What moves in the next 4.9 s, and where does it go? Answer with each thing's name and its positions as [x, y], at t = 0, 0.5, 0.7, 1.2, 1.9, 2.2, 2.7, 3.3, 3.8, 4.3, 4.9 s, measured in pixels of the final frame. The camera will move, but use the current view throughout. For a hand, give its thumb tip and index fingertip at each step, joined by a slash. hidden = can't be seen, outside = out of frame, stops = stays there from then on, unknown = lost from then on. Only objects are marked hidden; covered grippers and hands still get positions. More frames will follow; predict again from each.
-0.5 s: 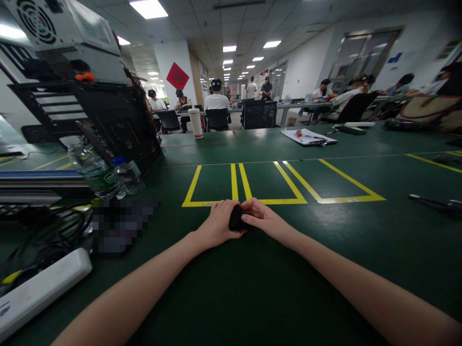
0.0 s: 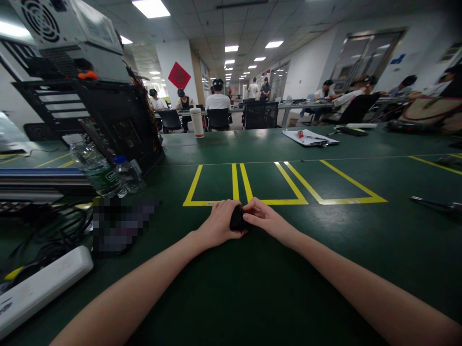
right hand: [246, 218]/[246, 213] [245, 222]/[244, 213] [245, 217]/[243, 211] [246, 218]/[245, 212] [244, 217]/[243, 211] [246, 224]/[244, 212] [245, 219]/[243, 211] [244, 218]/[243, 211] [245, 218]/[244, 212] [245, 228]/[244, 212] [245, 228]/[244, 212]

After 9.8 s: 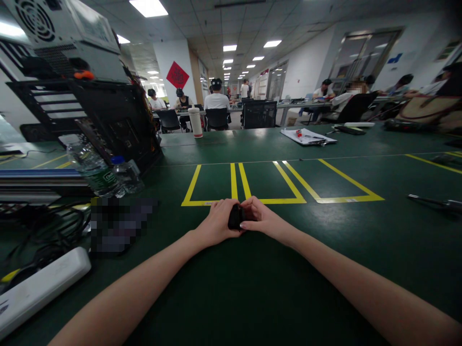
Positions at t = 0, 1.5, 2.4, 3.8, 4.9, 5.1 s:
black computer mouse: [235, 217] [235, 217] [231, 212] outside [237, 229] [235, 229]
left hand: [242, 232]/[243, 206] [243, 232]/[243, 206] [239, 223]/[234, 203] unknown
right hand: [243, 226]/[241, 209] [244, 218]/[243, 210] [256, 236]/[249, 217] outside/[103, 337] [245, 232]/[242, 212] [245, 238]/[240, 219]

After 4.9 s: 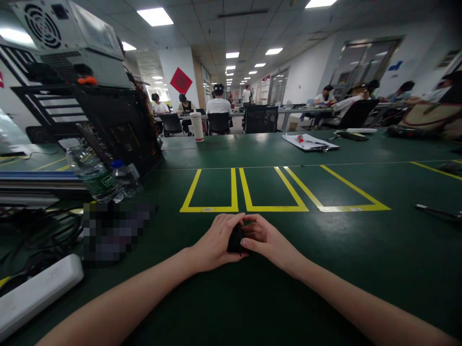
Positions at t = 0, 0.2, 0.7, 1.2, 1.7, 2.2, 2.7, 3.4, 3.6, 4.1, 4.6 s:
black computer mouse: [236, 239] [234, 240] [234, 234] [233, 233] [233, 233] [233, 233] [233, 232] stops
left hand: [243, 257]/[248, 216] [242, 260]/[244, 216] [240, 252]/[242, 220] [242, 253]/[242, 216] [241, 254]/[236, 220] [239, 251]/[235, 221] stops
right hand: [244, 243]/[241, 221] [244, 250]/[238, 229] [244, 244]/[238, 232] [242, 235]/[237, 223] [244, 245]/[239, 229] [242, 240]/[239, 224] [242, 238]/[239, 226] [241, 237]/[238, 225] [242, 243]/[238, 226] [241, 238]/[237, 225] [240, 235]/[236, 222]

